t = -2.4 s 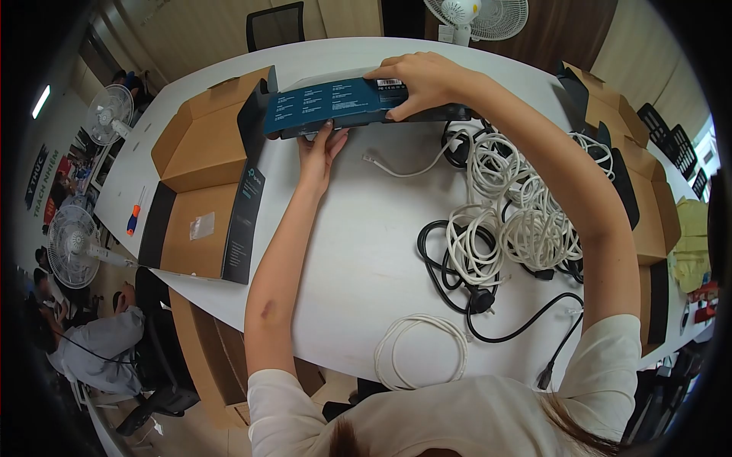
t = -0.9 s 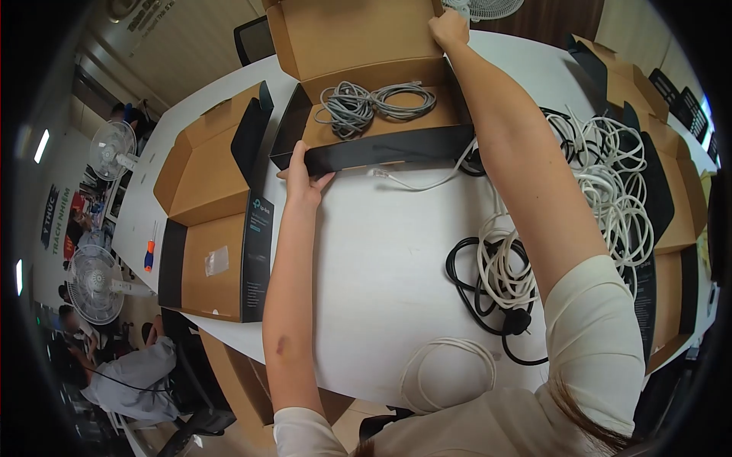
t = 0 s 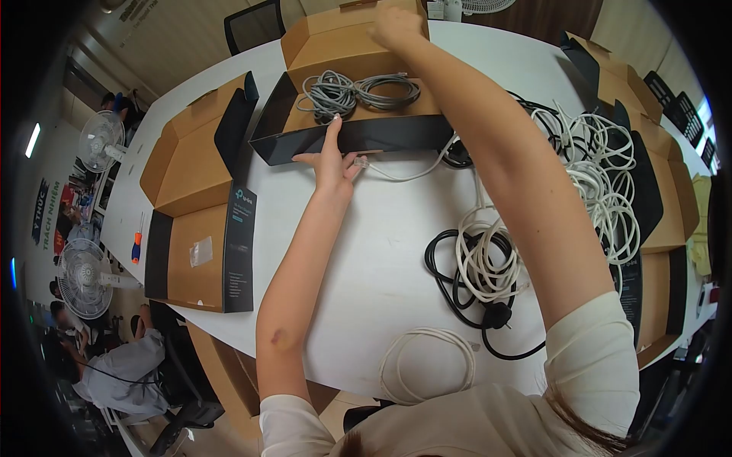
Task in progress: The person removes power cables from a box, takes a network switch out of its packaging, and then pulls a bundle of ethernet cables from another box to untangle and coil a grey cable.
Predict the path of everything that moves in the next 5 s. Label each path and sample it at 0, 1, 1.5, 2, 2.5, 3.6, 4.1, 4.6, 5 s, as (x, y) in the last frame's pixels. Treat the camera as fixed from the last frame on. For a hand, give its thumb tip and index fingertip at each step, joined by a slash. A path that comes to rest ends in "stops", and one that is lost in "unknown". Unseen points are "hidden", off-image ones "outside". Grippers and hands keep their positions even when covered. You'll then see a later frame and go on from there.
dark teal cardboard box: (352, 97) (353, 88) (350, 82) (353, 65) stops
open cardboard box with small plastic bag: (200, 208) (200, 208) (200, 208) (200, 208) (200, 208) (200, 208) (196, 214) (193, 224) (252, 201)
open empty cardboard box: (661, 246) (661, 246) (661, 246) (661, 246) (661, 246) (661, 246) (659, 270) (665, 271) (663, 275)
large grey cable bundle: (328, 94) (318, 95) outside (586, 140) (603, 144) (511, 274) (505, 272) stops
small grey cable coil: (387, 91) (383, 93) (531, 28) (598, 124) (604, 120) (611, 143) stops
left hand: (341, 118)/(297, 160) (337, 128)/(306, 158) (331, 109)/(291, 145) (337, 90)/(284, 99) (588, 172)/(599, 141) (510, 337)/(535, 290) (242, 277)/(214, 266) (266, 315)/(250, 315) (319, 303)/(298, 298)
right hand: (366, 36)/(388, 21) (302, 103)/(332, 82) outside (605, 168)/(593, 111) (614, 171)/(599, 117) (637, 333)/(657, 312) (630, 334)/(638, 331) (635, 329)/(642, 326) (635, 329)/(643, 326)

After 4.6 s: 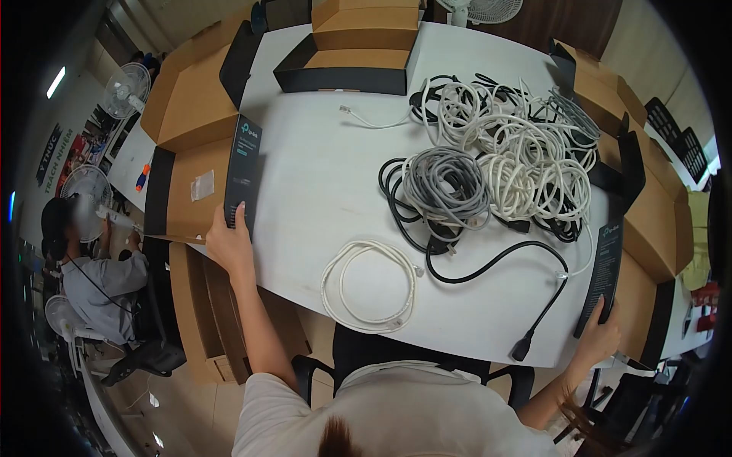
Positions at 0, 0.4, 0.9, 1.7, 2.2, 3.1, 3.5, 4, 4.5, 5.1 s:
open cardboard box with small plastic bag: (204, 143) (256, 134) (266, 119) (261, 129) stops
open empty cardboard box: (640, 254) (640, 260) (647, 251) (649, 237) stops
large grey cable bundle: (446, 187) (446, 187) (446, 187) (446, 187) (446, 187) (451, 193) (452, 180) (456, 187) (446, 166) (423, 158)
left hand: (241, 204)/(228, 205) (286, 196)/(270, 192) (310, 183)/(310, 169) (323, 201)/(328, 194) (358, 194)/(365, 182) (427, 150)/(426, 155) (453, 139)/(439, 118) (462, 219)/(445, 176) (426, 172)/(424, 159) (385, 146)/(402, 150)
right hand: (604, 299)/(613, 300) (604, 299)/(614, 298) (610, 290)/(622, 286) (668, 334)/(656, 292) (645, 271)/(640, 260) (487, 181)/(494, 168) (484, 204)/(491, 184) (481, 179)/(490, 183) (529, 147)/(521, 135) (521, 175)/(529, 132)

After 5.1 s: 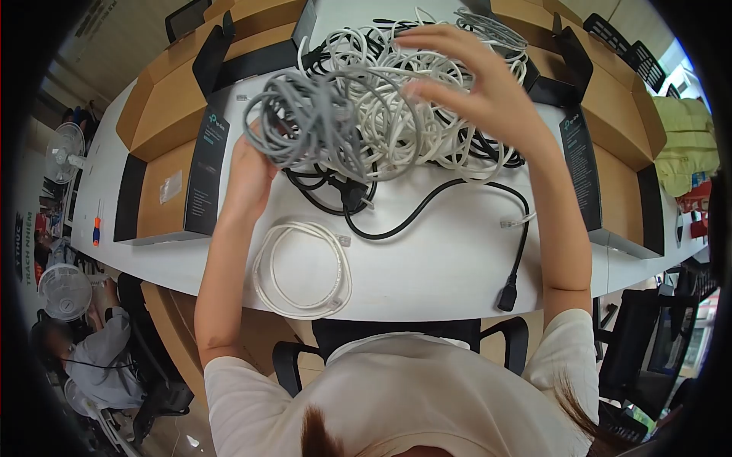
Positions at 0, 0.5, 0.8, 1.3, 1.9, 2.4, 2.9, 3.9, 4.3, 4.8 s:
large grey cable bundle: (309, 118) (204, 95) (219, 126) (340, 110) (388, 92) (365, 82) (352, 84) (315, 102) (273, 171) (176, 163)
tangle of white cables: (414, 109) (414, 109) (414, 109) (414, 109) (414, 109) (414, 109) (414, 109) (414, 109) (414, 109) (412, 82)
left hand: (264, 120)/(286, 118) (173, 107)/(193, 92) (184, 133)/(198, 119) (292, 95)/(312, 81) (255, 122)/(262, 99) (367, 117)/(332, 92) (335, 89)/(319, 73) (266, 116)/(289, 104) (248, 135)/(251, 113) (131, 171)/(135, 154)
right hand: (410, 96)/(407, 45) (440, 74)/(439, 40) (456, 66)/(452, 28) (406, 114)/(392, 86) (427, 58)/(420, 45) (412, 56)/(402, 61) (384, 94)/(401, 58) (396, 99)/(375, 48) (444, 40)/(441, 31) (514, 29)/(515, 24)

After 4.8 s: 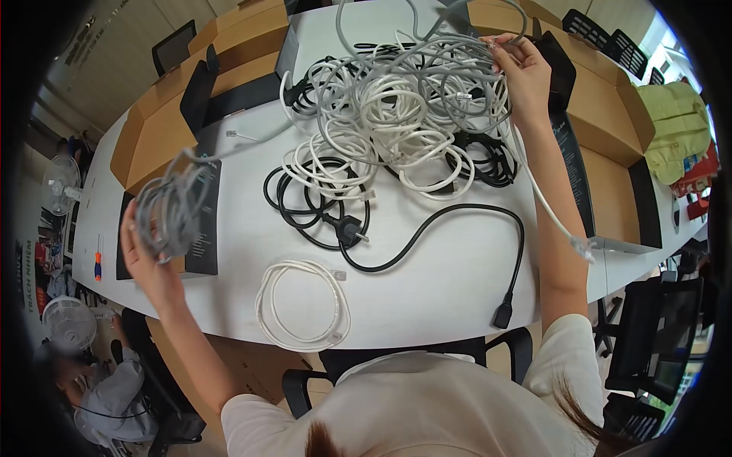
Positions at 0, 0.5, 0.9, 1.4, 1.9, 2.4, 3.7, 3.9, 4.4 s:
large grey cable bundle: (172, 215) (105, 275) (232, 165) (268, 136) stops
small grey cable coil: (474, 48) (474, 48) (474, 48) (474, 48) (474, 48) (474, 48) (474, 48) (474, 48) (500, 46)
tangle of white cables: (395, 114) (403, 100) (394, 110) (411, 118) (399, 116) (387, 108) (391, 122) stops
left hand: (129, 220)/(131, 202) (96, 303)/(93, 290) (199, 201)/(187, 179) (226, 160)/(222, 135) (378, 131)/(363, 102) (368, 117)/(357, 107) (314, 179)/(324, 137) (276, 194)/(287, 161) (312, 62)/(324, 48)
right hand: (492, 46)/(493, 41) (508, 55)/(509, 50) (471, 53)/(472, 45) (405, 203)/(364, 119) (445, 104)/(425, 92) (441, 78)/(423, 48) (480, 96)/(466, 43) (474, 94)/(475, 45) (506, 71)/(506, 64)

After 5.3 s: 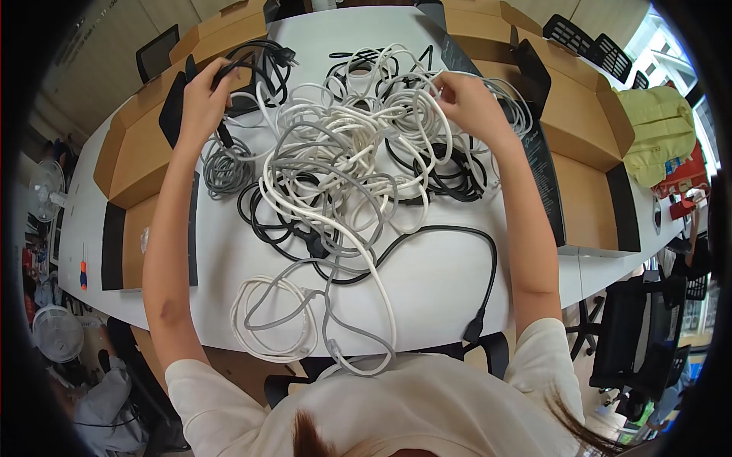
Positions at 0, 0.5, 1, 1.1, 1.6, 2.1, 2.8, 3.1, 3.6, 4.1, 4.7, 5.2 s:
bundled black power cord: (254, 71) (243, 110) stops
thick white cable coil: (366, 80) (366, 80) (366, 80) (366, 80) (365, 93) (296, 43) (398, 69) (398, 98) (397, 101) (387, 109) (337, 117) (351, 81)
tangle of white cables: (355, 143) (354, 147) (366, 146) (366, 143) (381, 134) (363, 132) (379, 170) stops
left hand: (238, 72)/(237, 74) (243, 110)/(243, 96) (332, 91)/(346, 87) (338, 118)/(350, 112) (340, 98)/(337, 90) (270, 32)/(289, 33) (373, 102)/(377, 83) (363, 141)/(375, 121) (370, 128)/(355, 62) (353, 95)/(363, 81) (377, 121)/(384, 100) (340, 72)/(347, 55)
right hand: (435, 104)/(437, 93) (443, 90)/(447, 83) (429, 110)/(428, 99) (438, 90)/(435, 85) (473, 61)/(461, 63) (463, 62)/(459, 55) (447, 49)/(443, 43) (436, 78)/(422, 58) (415, 91)/(410, 53) (421, 80)/(441, 71) (550, 30)/(534, 30) (508, 28)/(494, 6)

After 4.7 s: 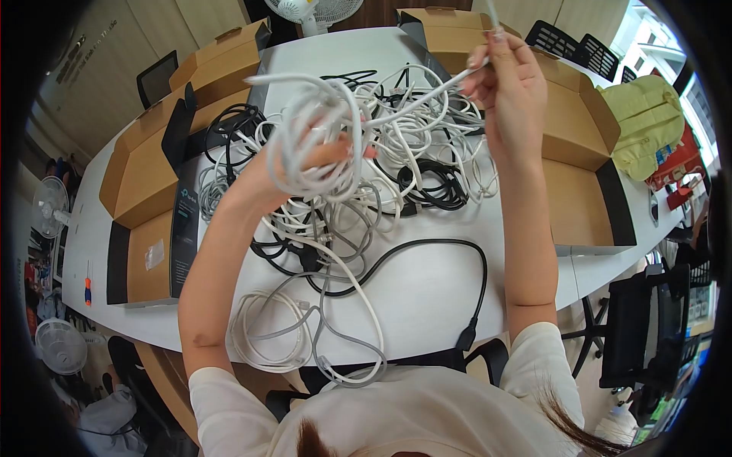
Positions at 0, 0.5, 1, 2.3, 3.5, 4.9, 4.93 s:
coiled black power cord: (435, 184) (435, 184) (435, 184) (435, 184) (435, 187) (456, 157) (459, 155)
thick white cable coil: (318, 139) (330, 106) (341, 85) (338, 88) (351, 99) stops
thin white ethernet cable loop: (270, 331) (270, 331) (270, 331) (270, 331) (270, 331) (242, 303) (238, 295)
left hand: (349, 140)/(357, 120) (316, 99)/(323, 83) (319, 89)/(327, 73) (270, 114)/(293, 71) (311, 240)/(306, 181) (203, 280)/(203, 272) (194, 269)/(195, 262)
right hand: (501, 35)/(489, 39) (459, 41)/(449, 22) (377, 102)/(400, 49) (459, 43)/(431, 44) (429, 180)/(408, 151) (462, 118)/(457, 105) (465, 117)/(459, 104)

